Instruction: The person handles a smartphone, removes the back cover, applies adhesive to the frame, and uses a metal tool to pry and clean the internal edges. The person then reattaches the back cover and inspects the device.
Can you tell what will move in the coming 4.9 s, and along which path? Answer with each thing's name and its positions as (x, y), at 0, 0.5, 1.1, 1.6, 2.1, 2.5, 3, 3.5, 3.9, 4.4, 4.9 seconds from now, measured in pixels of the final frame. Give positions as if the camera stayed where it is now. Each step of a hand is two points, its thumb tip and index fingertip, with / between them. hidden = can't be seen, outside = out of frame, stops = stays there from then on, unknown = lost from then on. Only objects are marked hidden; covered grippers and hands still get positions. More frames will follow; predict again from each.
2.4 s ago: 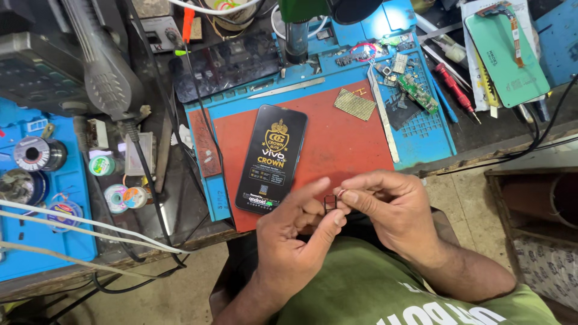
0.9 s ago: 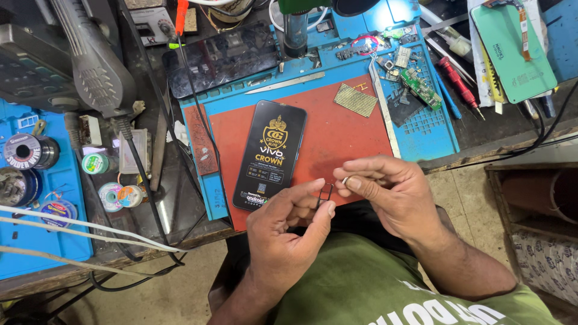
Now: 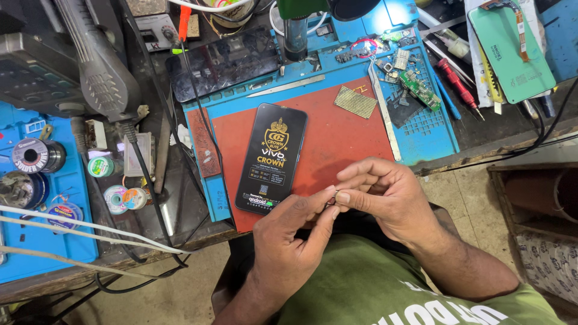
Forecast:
blue Vivo smartphone: (271, 159) (271, 159) (271, 159) (271, 159) (271, 159) (271, 159) (271, 159) (271, 159) (248, 157) (218, 121) (249, 145)
small black SIM tray: (331, 202) (331, 202) (322, 184) (306, 185) (316, 195) (320, 200) (335, 188) (348, 176) (359, 167) (343, 167) (334, 174)
tiny SIM card: (335, 196) (332, 188) (327, 179) (326, 177) (322, 190) (325, 195) hidden hidden hidden hidden hidden
left hand: (335, 211)/(331, 189) (336, 211)/(334, 189) (323, 190)/(326, 168) (304, 200)/(301, 170) (306, 205)/(309, 186) (313, 212)/(316, 191) (313, 218)/(315, 202) (326, 213)/(317, 189) (277, 172)/(215, 98) (206, 117)/(192, 94) (243, 191)/(223, 144)
right hand: (348, 193)/(343, 178) (346, 196)/(339, 180) (348, 171)/(322, 165) (340, 179)/(330, 162) (335, 191)/(327, 176) (336, 197)/(330, 183) (336, 205)/(327, 189) (340, 187)/(330, 182) (368, 157)/(362, 147) (353, 166)/(344, 163) (341, 180)/(340, 169)

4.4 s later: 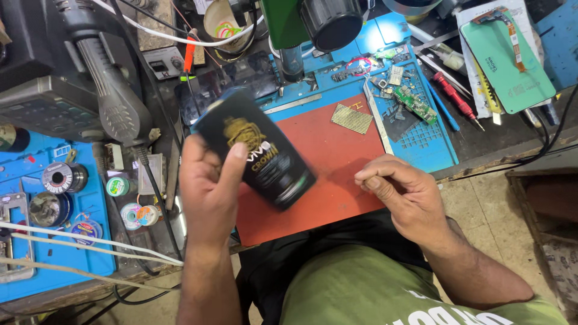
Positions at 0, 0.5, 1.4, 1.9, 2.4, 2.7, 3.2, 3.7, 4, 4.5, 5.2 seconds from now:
blue Vivo smartphone: (255, 149) (278, 166) (277, 189) (280, 191) (296, 200) (317, 199) (310, 203) (302, 180) (294, 190) (286, 193) (292, 189)
small black SIM tray: (359, 183) (352, 189) (327, 213) hidden hidden hidden hidden hidden hidden hidden hidden
left hand: (247, 148)/(235, 130) (277, 206)/(258, 167) (309, 221)/(282, 191) (308, 227)/(283, 189) (324, 234)/(303, 191) (290, 217)/(274, 184) (291, 199)/(293, 181) (261, 174)/(286, 160) (290, 190)/(288, 165) (289, 193)/(279, 175) (292, 183)/(281, 169)
right hand: (368, 182)/(360, 180) (358, 195)/(357, 185) (336, 220)/(332, 207) (351, 228)/(331, 218) (342, 240)/(338, 224) (357, 204)/(352, 170) (342, 228)/(349, 188) (333, 194)/(328, 164) (325, 217)/(332, 181) (316, 228)/(320, 199) (325, 223)/(330, 196)

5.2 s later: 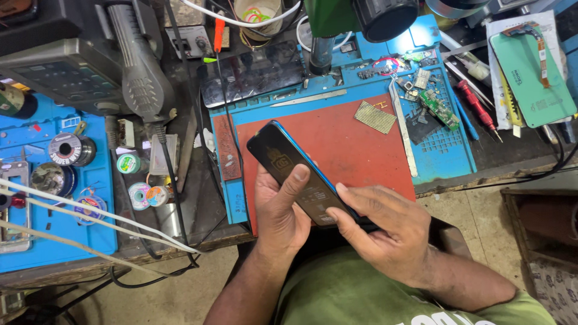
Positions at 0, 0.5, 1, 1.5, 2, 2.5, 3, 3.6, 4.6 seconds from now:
blue Vivo smartphone: (302, 176) (299, 174) (296, 171) (295, 167) (289, 166) (302, 180) (342, 210) (338, 244) (322, 253)
left hand: (303, 170)/(292, 156) (298, 169)/(288, 155) (293, 165)/(282, 149) (257, 166)/(296, 128) (250, 164)/(290, 130) (263, 179)/(309, 146) (304, 205)/(352, 190) (309, 231)/(346, 210) (287, 222)/(325, 204)
right hand: (332, 214)/(342, 186) (341, 223)/(354, 201) (347, 220)/(355, 196) (348, 214)/(341, 189) (333, 226)/(337, 190) (323, 274)/(313, 226) (338, 250)/(328, 187) (358, 207)/(352, 189) (495, 120)/(507, 115)

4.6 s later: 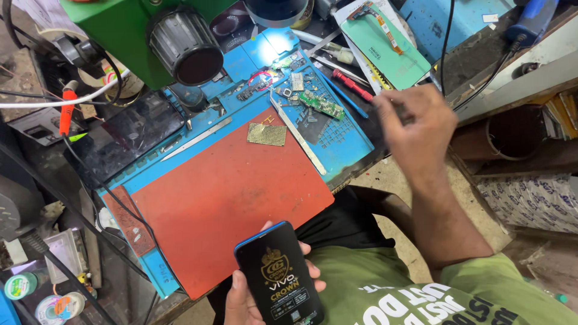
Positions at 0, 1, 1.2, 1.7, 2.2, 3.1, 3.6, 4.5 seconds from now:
blue Vivo smartphone: (280, 280) (288, 285) (284, 308) outside outside (234, 227) (226, 214) (251, 211)
yellow utility knife: (378, 79) (413, 68) (390, 151) (337, 284) (346, 301) (369, 111) stops
left hand: (233, 268)/(269, 229) (269, 262)/(295, 238) (279, 289)/(300, 269) (301, 318)/(319, 308) (309, 322)/(324, 317) (221, 247)/(211, 204) (223, 235)/(206, 202) (226, 254)/(205, 227)
right hand: (376, 99)/(384, 92) (439, 67)/(442, 56) (388, 154)/(385, 141) (345, 285)/(330, 282) (364, 310)/(349, 310) (354, 205)/(347, 191) (347, 231)/(343, 220) (293, 194)/(276, 161)

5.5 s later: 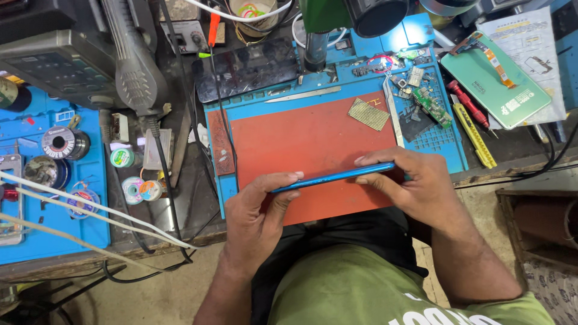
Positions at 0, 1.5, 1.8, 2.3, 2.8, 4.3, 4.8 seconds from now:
blue Vivo smartphone: (332, 178) (315, 176) (304, 170) (357, 174) (342, 177) (320, 167) (337, 145)
left hand: (296, 191)/(294, 177) (310, 188)/(300, 170) (321, 191)/(286, 165) (380, 214)/(367, 131) (371, 225)/(369, 141) (347, 203)/(354, 131) (351, 172)/(354, 122)
right hand: (366, 180)/(367, 164) (333, 189)/(341, 144) (300, 208)/(326, 132) (333, 223)/(339, 149) (332, 220)/(334, 138) (345, 196)/(372, 111) (384, 162)/(379, 154)

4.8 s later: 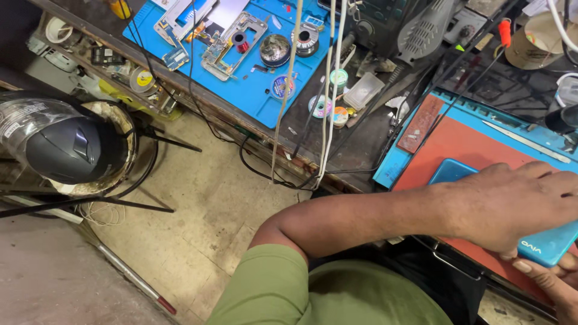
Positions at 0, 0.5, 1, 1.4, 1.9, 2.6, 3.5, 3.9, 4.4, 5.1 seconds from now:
blue Vivo smartphone: (506, 212) (511, 214) (487, 218) (487, 218) (487, 218) (487, 218) (487, 218) (487, 218) (487, 218) (494, 215)
wooden tool drawer: (244, 143) (244, 143) (244, 143) (252, 149) (253, 160) (247, 183) (291, 187) stops
yellow and blue glue tube: hidden hidden hidden hidden hidden (279, 184) (411, 323) outside (511, 316) outside
small black glue cap: hidden hidden hidden hidden hidden hidden hidden (457, 303) (542, 277) (502, 151)
left hand: (505, 245)/(565, 208) (502, 256)/outside (477, 273)/(479, 254) (293, 179)/(291, 170) (294, 189)/(290, 177) (254, 203)/(251, 191) outside/(431, 306) (461, 294)/(443, 290) (522, 275)/(530, 263) (489, 250)/(552, 200)
right hand: (515, 262)/(515, 252) (522, 263)/(527, 233) (531, 261)/outside (484, 275)/(512, 254) (401, 304)/(410, 280) (406, 315)/(411, 292) outside/(446, 324) outside/(496, 324) (518, 310)/(549, 292) outside

